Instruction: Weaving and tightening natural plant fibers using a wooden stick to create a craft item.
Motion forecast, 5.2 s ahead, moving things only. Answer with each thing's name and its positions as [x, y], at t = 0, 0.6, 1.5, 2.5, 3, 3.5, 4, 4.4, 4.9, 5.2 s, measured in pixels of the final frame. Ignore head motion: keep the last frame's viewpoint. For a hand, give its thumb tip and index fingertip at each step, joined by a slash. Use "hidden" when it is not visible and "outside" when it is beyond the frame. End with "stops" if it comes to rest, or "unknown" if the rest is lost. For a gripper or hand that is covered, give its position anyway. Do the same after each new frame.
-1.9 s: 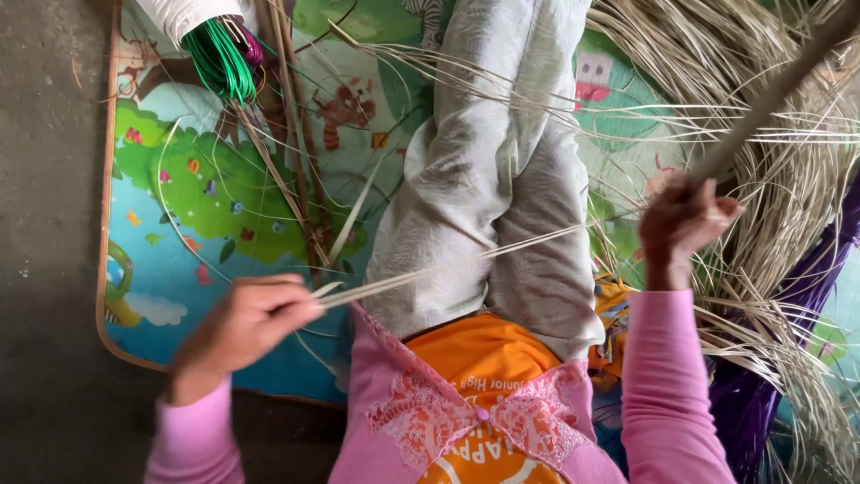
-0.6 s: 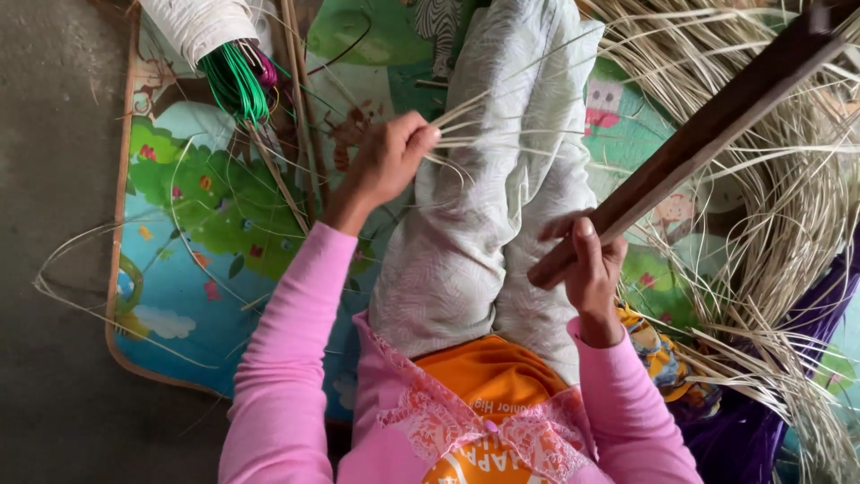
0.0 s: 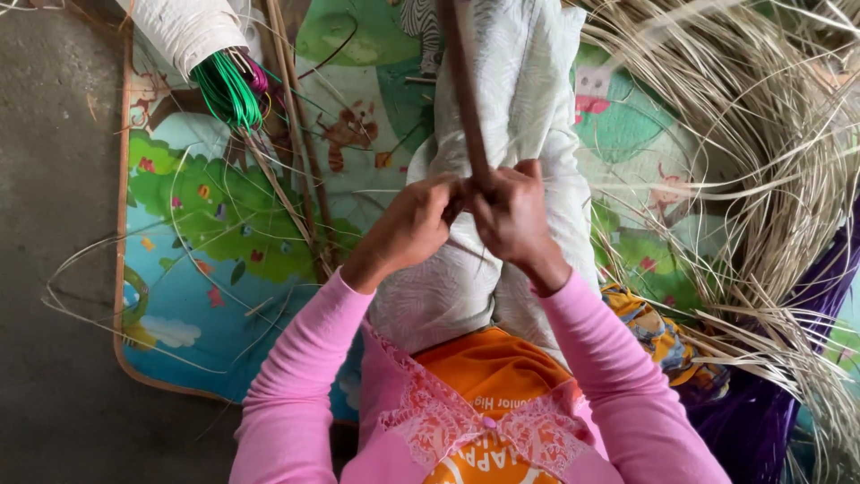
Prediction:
flat dark wooden stick: [466, 101] [485, 89] [571, 133] [600, 90] [678, 93] [602, 117] [576, 117] [577, 118] [589, 110] [694, 111]
small bunch of pale fiber strands: [464, 192] [470, 206] [499, 218] [505, 215] [472, 201] [461, 198] [508, 223] [514, 224] [510, 251] [522, 262]
left hand: [461, 206]/[455, 214] [464, 215]/[451, 237] [450, 247]/[435, 268] [468, 264]/[441, 288] [387, 243]/[374, 247] [523, 236]/[527, 243] [531, 241]/[518, 243] [524, 233]/[515, 235] [516, 262]/[508, 273] [488, 301]/[480, 311]
right hand: [471, 186]/[473, 202] [481, 166]/[493, 182] [567, 181]/[553, 204] [568, 145]/[575, 163] [630, 143]/[634, 164] [557, 208]/[563, 230] [543, 212]/[550, 233] [544, 212]/[539, 222] [559, 188]/[561, 203] [650, 155]/[647, 176]

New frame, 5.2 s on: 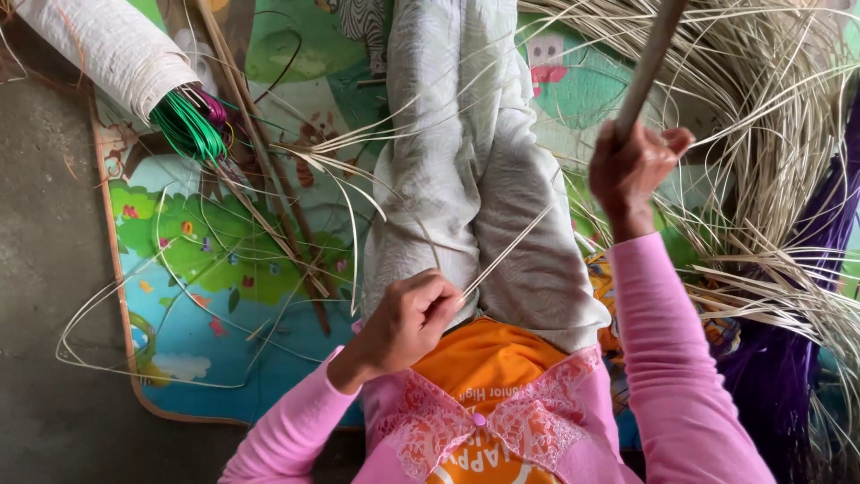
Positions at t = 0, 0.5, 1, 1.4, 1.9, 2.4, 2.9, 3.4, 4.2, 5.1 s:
flat dark wooden stick: [650, 65] [582, 82] [522, 115] [717, 47] [423, 148] [491, 138] [757, 64] [428, 151] [662, 62] [412, 146]
small bunch of pale fiber strands: [508, 250] [469, 233] [460, 231] [491, 242] [452, 251] [462, 261] [521, 238] [439, 247] [485, 236] [438, 239]
left hand: [458, 298]/[452, 310] [444, 253]/[442, 267] [452, 237]/[447, 248] [427, 289]/[422, 298] [457, 264]/[453, 275] [459, 276]/[456, 295] [421, 302]/[412, 311] [445, 262]/[444, 276] [356, 321]/[350, 331] [441, 251]/[432, 267]
right hand: [615, 119]/[617, 141] [552, 183]/[559, 195] [484, 169]/[491, 188] [664, 93]/[659, 116] [467, 248]/[454, 243] [472, 204]/[483, 217] [692, 116]/[667, 136] [443, 242]/[448, 247] [623, 119]/[618, 129] [448, 227]/[454, 225]

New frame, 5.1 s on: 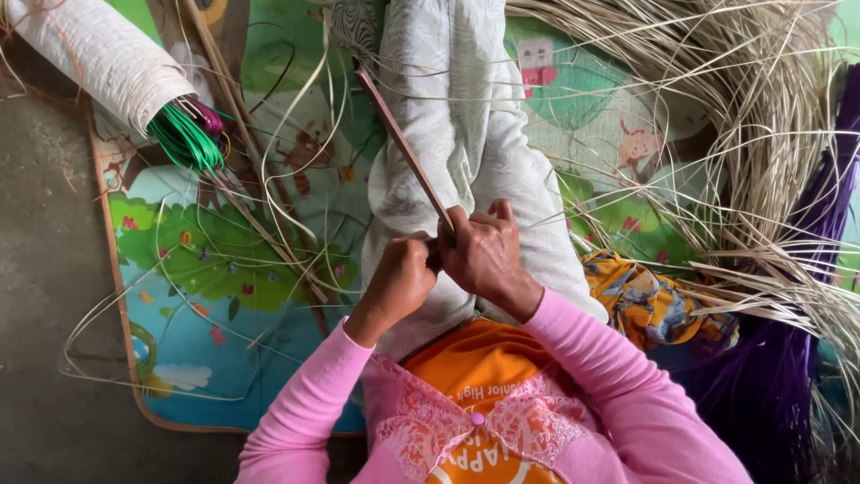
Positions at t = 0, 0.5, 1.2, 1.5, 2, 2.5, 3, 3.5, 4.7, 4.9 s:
flat dark wooden stick: [407, 151] [408, 142] [493, 132] [450, 131] [548, 92] [660, 97] [438, 124] [641, 93] [662, 81] [529, 101]
small bunch of pale fiber strands: [435, 242] [434, 243] [451, 255] [454, 246] [489, 248] [491, 235] [470, 259] [505, 260] [516, 240] [465, 241]
left hand: [439, 254]/[430, 270] [442, 256]/[435, 271] [431, 260]/[442, 257] [454, 252]/[457, 261] [469, 278]/[461, 292] [436, 290]/[432, 297] [464, 285]/[462, 291] [423, 328]/[423, 337] [403, 322]/[403, 329] [429, 287]/[427, 294]
right hand: [445, 230]/[451, 228] [447, 224]/[453, 226] [481, 206]/[468, 220] [463, 213]/[467, 221] [541, 164]/[546, 175] [639, 118]/[631, 128] [479, 204]/[482, 204] [631, 120]/[625, 139] [646, 102]/[639, 123] [522, 178]/[509, 184]

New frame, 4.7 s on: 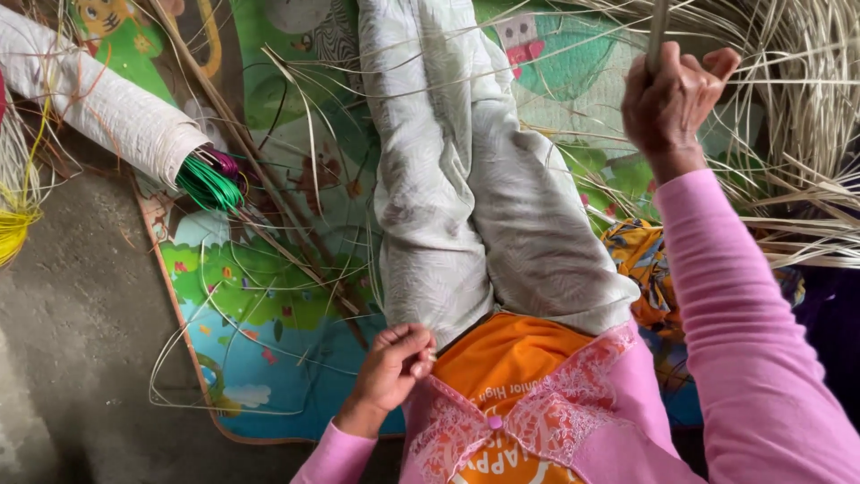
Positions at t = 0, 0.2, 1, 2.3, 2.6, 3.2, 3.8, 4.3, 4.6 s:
flat dark wooden stick: [658, 27] [505, 94] [577, 50] [372, 180] [382, 167] [637, 28] [384, 283] [659, 25] [636, 53]
small bunch of pale fiber strands: [524, 235] [468, 248] [476, 241] [428, 264] [439, 253] [507, 236] [439, 303] [513, 248] [463, 264]
left hand: [424, 336]/[425, 343] [440, 300]/[439, 307] [371, 375]/[372, 381] [431, 273]/[432, 288] [440, 263]/[446, 270] [417, 342]/[422, 350] [433, 305]/[440, 311] [423, 355]/[424, 358] [441, 305]/[442, 318]
right hand: [647, 55]/[643, 80] [515, 173]/[506, 180] [573, 84]/[574, 106] [432, 244]/[441, 236] [436, 225]/[448, 222] [632, 48]/[631, 75] [428, 281]/[428, 278] [651, 57]/[641, 85] [605, 112]/[597, 116]

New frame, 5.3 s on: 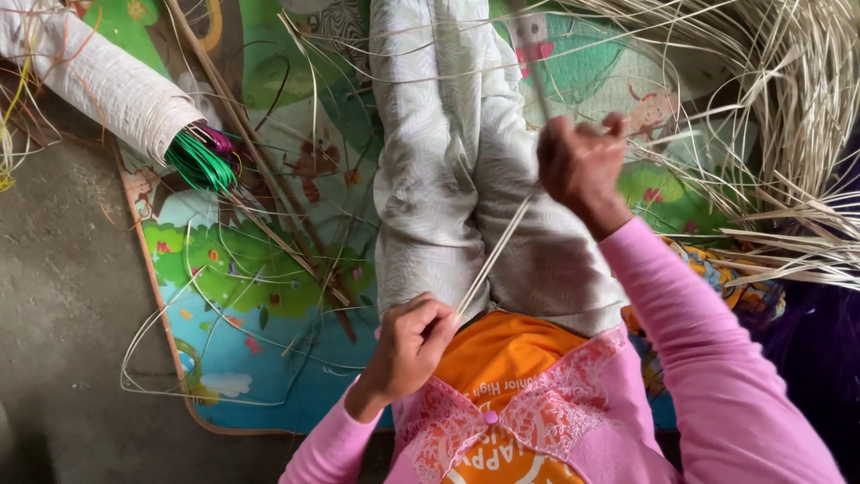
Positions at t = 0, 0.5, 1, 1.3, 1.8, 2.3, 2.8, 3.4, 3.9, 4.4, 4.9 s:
flat dark wooden stick: [537, 74] [616, 64] [413, 141] [578, 57] [418, 126] [430, 120] [435, 126] [487, 81] outside [467, 225] [549, 85]
small bunch of pale fiber strands: [497, 253] [476, 257] [458, 274] [471, 253] [460, 219] [473, 219] [481, 212] [515, 219] [506, 209] [466, 266] [496, 229]
left hand: [459, 312]/[455, 330] [438, 306]/[430, 317] [448, 308]/[446, 314] [374, 372]/[374, 379] [423, 240]/[417, 213] [480, 233]/[479, 239] [488, 230]/[490, 233] [509, 232]/[504, 247] [449, 276]/[452, 285] [468, 246]/[468, 257] [482, 243]/[483, 250]
right hand: [543, 139]/[555, 143] [593, 116]/[588, 124] [465, 208]/[470, 214] [574, 99]/[575, 122] [476, 186]/[485, 186] [484, 195]/[492, 188] [484, 196]/[499, 192] [523, 156]/[531, 169] [707, 44]/[695, 70] [473, 264]/[447, 246] [523, 153]/[511, 157]

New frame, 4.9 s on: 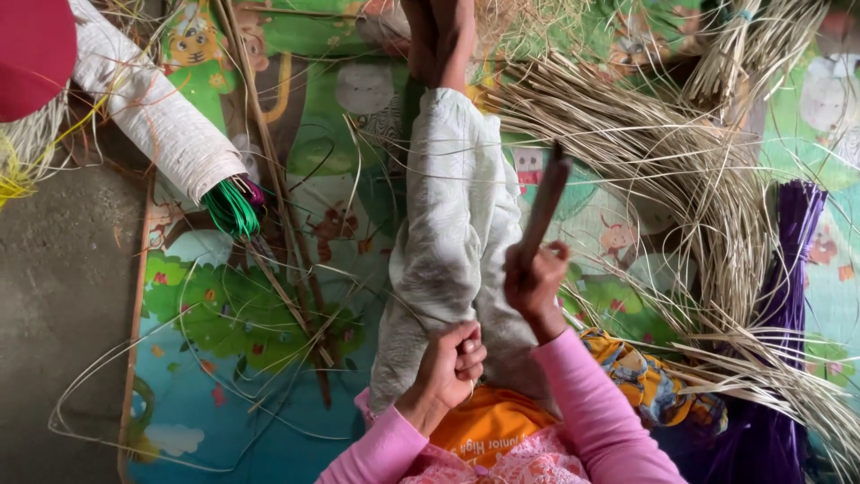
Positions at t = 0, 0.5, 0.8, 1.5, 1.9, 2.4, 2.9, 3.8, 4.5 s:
flat dark wooden stick: [543, 215] [576, 170] [482, 231] [530, 202] [632, 167] [603, 220] [632, 195] [646, 196] [488, 147]
small bunch of pale fiber strands: [486, 316] [484, 311] [472, 318] [493, 328] [453, 310] [424, 324] [444, 175] [414, 189] [435, 249]
left hand: [470, 328]/[471, 334] [465, 330]/[457, 337] [476, 334]/[483, 324] [484, 358]/[477, 368] [436, 330]/[428, 345] [379, 350]/[376, 364] [327, 175]/[318, 157] [385, 186]/[379, 189] [424, 251]/[414, 256]
right hand: [517, 259]/[508, 260] [554, 254]/[544, 240] [480, 310]/[474, 321] [525, 260]/[523, 264] [575, 227]/[568, 247] [597, 235]/[602, 242] [577, 246]/[574, 260] [552, 256]/[538, 276] [458, 231]/[446, 262]

